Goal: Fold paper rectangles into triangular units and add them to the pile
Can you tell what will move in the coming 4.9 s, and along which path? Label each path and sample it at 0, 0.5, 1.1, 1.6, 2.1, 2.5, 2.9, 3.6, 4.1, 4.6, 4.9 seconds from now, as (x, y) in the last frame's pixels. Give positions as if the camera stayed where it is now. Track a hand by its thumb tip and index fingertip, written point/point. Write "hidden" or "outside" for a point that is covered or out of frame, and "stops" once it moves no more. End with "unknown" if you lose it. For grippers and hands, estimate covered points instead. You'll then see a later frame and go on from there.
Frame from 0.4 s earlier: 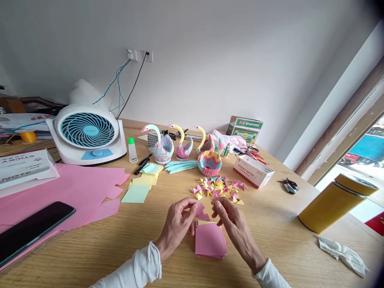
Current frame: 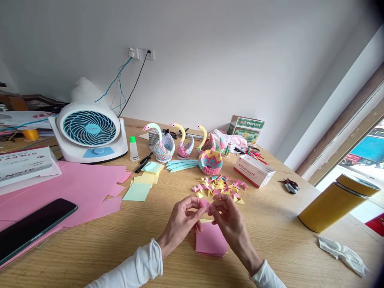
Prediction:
left hand: (208, 206)/(205, 206) (208, 206)/(207, 210) (212, 211)/(210, 218) (213, 213)/(211, 222) (213, 214)/(211, 220) (210, 208)/(209, 218) (210, 208)/(211, 216) (210, 209)/(209, 212) (210, 210)/(207, 208) (211, 210)/(212, 211) (211, 211)/(211, 213)
right hand: (210, 207)/(213, 200) (207, 208)/(210, 202) (214, 206)/(211, 213) (211, 210)/(209, 216) (209, 207)/(210, 215) (211, 207)/(209, 214) stops

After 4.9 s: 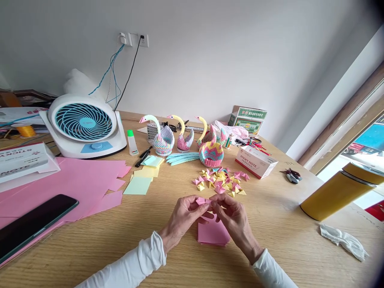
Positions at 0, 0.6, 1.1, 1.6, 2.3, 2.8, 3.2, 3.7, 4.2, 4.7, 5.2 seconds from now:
left hand: (213, 203)/(213, 204) (210, 202)/(212, 208) (209, 201)/(210, 205) (209, 199)/(209, 205) (210, 201)/(209, 206) (212, 202)/(206, 198) (210, 201)/(206, 196) (210, 200)/(209, 204) (212, 203)/(211, 205) (212, 203)/(208, 203) (212, 202)/(212, 203)
right hand: (212, 202)/(210, 203) (214, 205)/(210, 206) (212, 203)/(211, 199) (212, 204)/(212, 197) (212, 202)/(214, 192) (214, 199)/(217, 191) (214, 199)/(216, 196) (213, 201)/(214, 197) (212, 202)/(211, 197) (212, 202)/(211, 199) (211, 202)/(208, 199)

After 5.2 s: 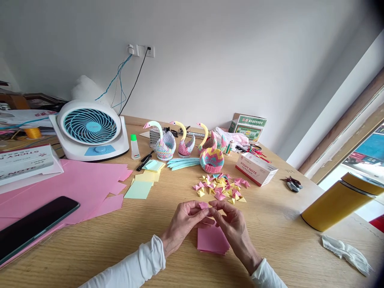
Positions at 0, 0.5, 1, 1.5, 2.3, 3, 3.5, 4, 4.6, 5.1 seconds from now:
small folded pink paper: (204, 206) (207, 206) (208, 212) (208, 212) (206, 214) (208, 207) (207, 210) (207, 211) (205, 212) (209, 207)
right hand: (211, 208)/(208, 204) (210, 206)/(208, 208) (210, 207)/(209, 211) (210, 208)/(209, 212) (211, 216)/(203, 213) (210, 209)/(208, 204) (210, 208)/(208, 211) (210, 210)/(209, 214) (211, 215)/(203, 214) (211, 208)/(212, 197)

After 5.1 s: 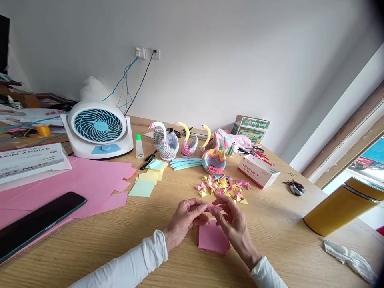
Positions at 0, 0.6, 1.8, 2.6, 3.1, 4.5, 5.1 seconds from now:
right hand: (214, 210)/(214, 199) (216, 207)/(212, 211) (211, 212)/(210, 217) (213, 209)/(210, 214) stops

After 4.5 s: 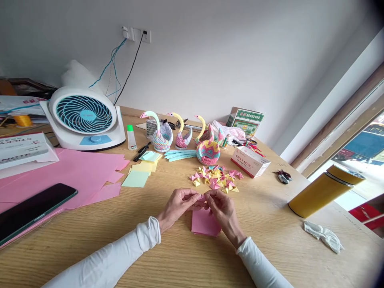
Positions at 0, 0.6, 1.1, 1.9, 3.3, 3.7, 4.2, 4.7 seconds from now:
right hand: (207, 195)/(205, 199) (206, 196)/(205, 201) (207, 196)/(206, 202) (206, 195)/(206, 194) (203, 196)/(203, 202) (205, 195)/(204, 203) (204, 196)/(204, 203) (202, 197)/(202, 206)

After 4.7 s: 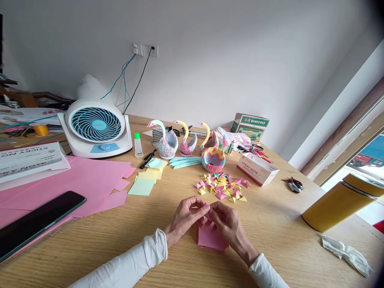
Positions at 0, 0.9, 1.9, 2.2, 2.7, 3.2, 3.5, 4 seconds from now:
small folded pink paper: (208, 214) (204, 209) (204, 208) (205, 206) (206, 205) (210, 206) stops
left hand: (212, 206)/(207, 210) (207, 212)/(207, 208) (207, 212)/(204, 202) (208, 208)/(206, 203) (206, 201)/(204, 203) (208, 209)/(207, 207) (208, 211)/(211, 208) (210, 209)/(210, 209)
right hand: (208, 207)/(207, 217) (209, 210)/(205, 215) (207, 208)/(204, 211) (209, 206)/(206, 210) (208, 207)/(209, 201) (212, 203)/(209, 204) (212, 204)/(207, 202) (209, 206)/(205, 204)

